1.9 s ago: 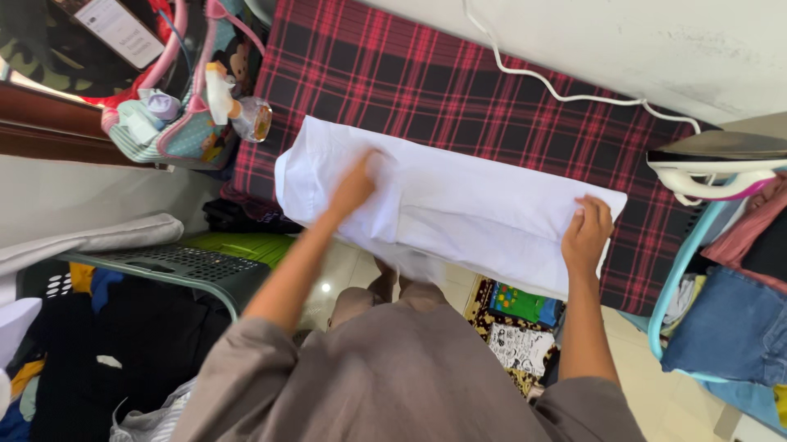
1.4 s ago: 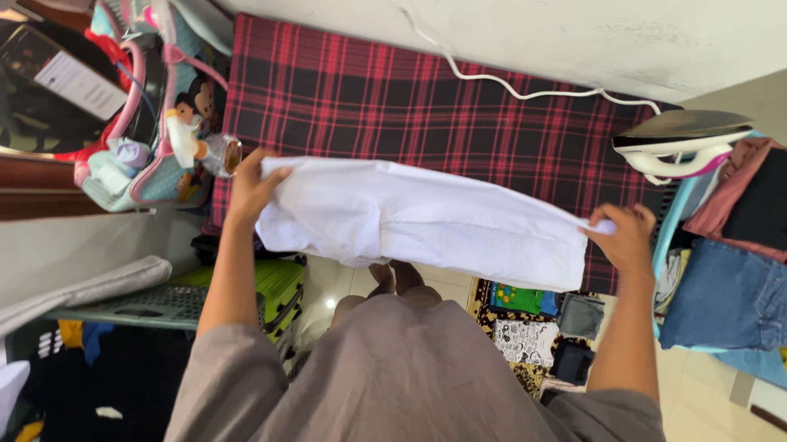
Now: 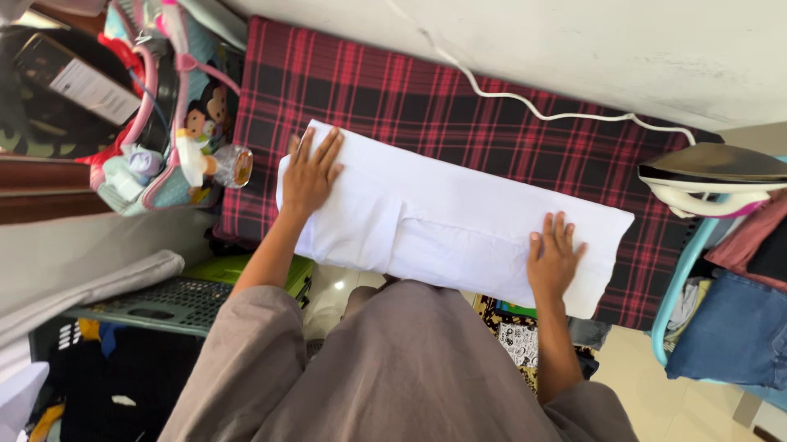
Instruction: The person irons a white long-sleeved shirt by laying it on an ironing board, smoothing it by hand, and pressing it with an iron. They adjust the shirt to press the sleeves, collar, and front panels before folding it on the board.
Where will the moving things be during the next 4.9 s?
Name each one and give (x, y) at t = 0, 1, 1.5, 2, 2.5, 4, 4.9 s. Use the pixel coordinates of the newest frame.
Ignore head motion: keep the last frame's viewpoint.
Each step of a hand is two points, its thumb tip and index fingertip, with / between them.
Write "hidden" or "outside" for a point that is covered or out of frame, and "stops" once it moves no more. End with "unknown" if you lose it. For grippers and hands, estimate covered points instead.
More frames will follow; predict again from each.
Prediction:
white long-sleeved shirt: (449, 223) (435, 244) (434, 240) (434, 240) (435, 245) (443, 244) (442, 242)
left hand: (347, 171)/(352, 145) (384, 226)/(391, 192) (352, 179)/(346, 180) (325, 220)/(335, 190) (319, 203)/(330, 180) (336, 162)/(334, 153) (336, 175)/(332, 171)
right hand: (532, 234)/(550, 215) (343, 371)/(334, 342) (504, 280)/(465, 250) (528, 215)/(543, 218) (535, 237)/(554, 218) (414, 288)/(419, 286) (570, 247)/(586, 234)

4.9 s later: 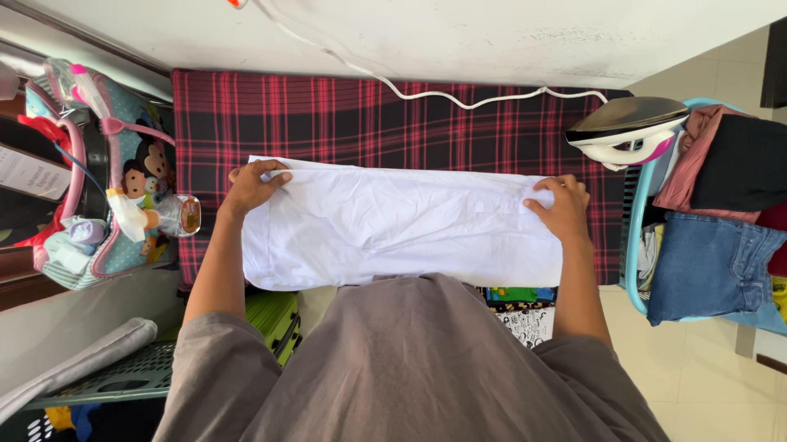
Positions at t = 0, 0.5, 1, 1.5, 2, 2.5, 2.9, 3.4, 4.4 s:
white long-sleeved shirt: (406, 223) (404, 223) (407, 222) (404, 220) (394, 222) (394, 231) (391, 225) (389, 237) (401, 195)
white and pink iron: (627, 131) (627, 131) (627, 131) (627, 131) (460, 183) (292, 185) (385, 189) (291, 190) (368, 225)
left hand: (292, 178)/(288, 176) (290, 176)/(285, 176) (379, 218)/(379, 186) (303, 180)/(286, 156) (280, 164)/(275, 161) (281, 164)/(279, 163) (283, 164)/(281, 162) (280, 161)/(277, 158) (279, 158)/(278, 158)
right hand: (525, 205)/(537, 189) (542, 220)/(550, 210) (546, 201)/(566, 183) (617, 164)/(681, 151) (486, 182)/(476, 165) (328, 180)/(337, 164) (417, 191)/(427, 172) (337, 185)/(342, 165) (394, 232)/(395, 217)

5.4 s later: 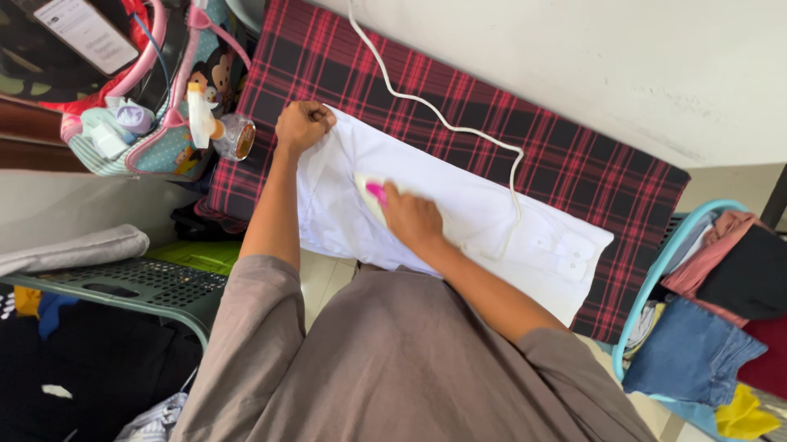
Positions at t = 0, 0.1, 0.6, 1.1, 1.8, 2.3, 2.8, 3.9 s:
white long-sleeved shirt: (449, 209) (446, 202) (423, 248) (434, 194) (431, 231) (440, 214) (441, 209) (422, 219)
white and pink iron: (387, 200) (388, 215) (393, 205) (436, 221) (424, 187) (526, 196) (518, 238) (420, 159)
right hand: (380, 201)/(390, 187) (381, 212)/(389, 202) (382, 204)/(385, 193) (436, 221)/(438, 210) (421, 192)/(425, 180) (514, 201)/(517, 186) (512, 242)/(505, 228) (415, 161)/(415, 144)

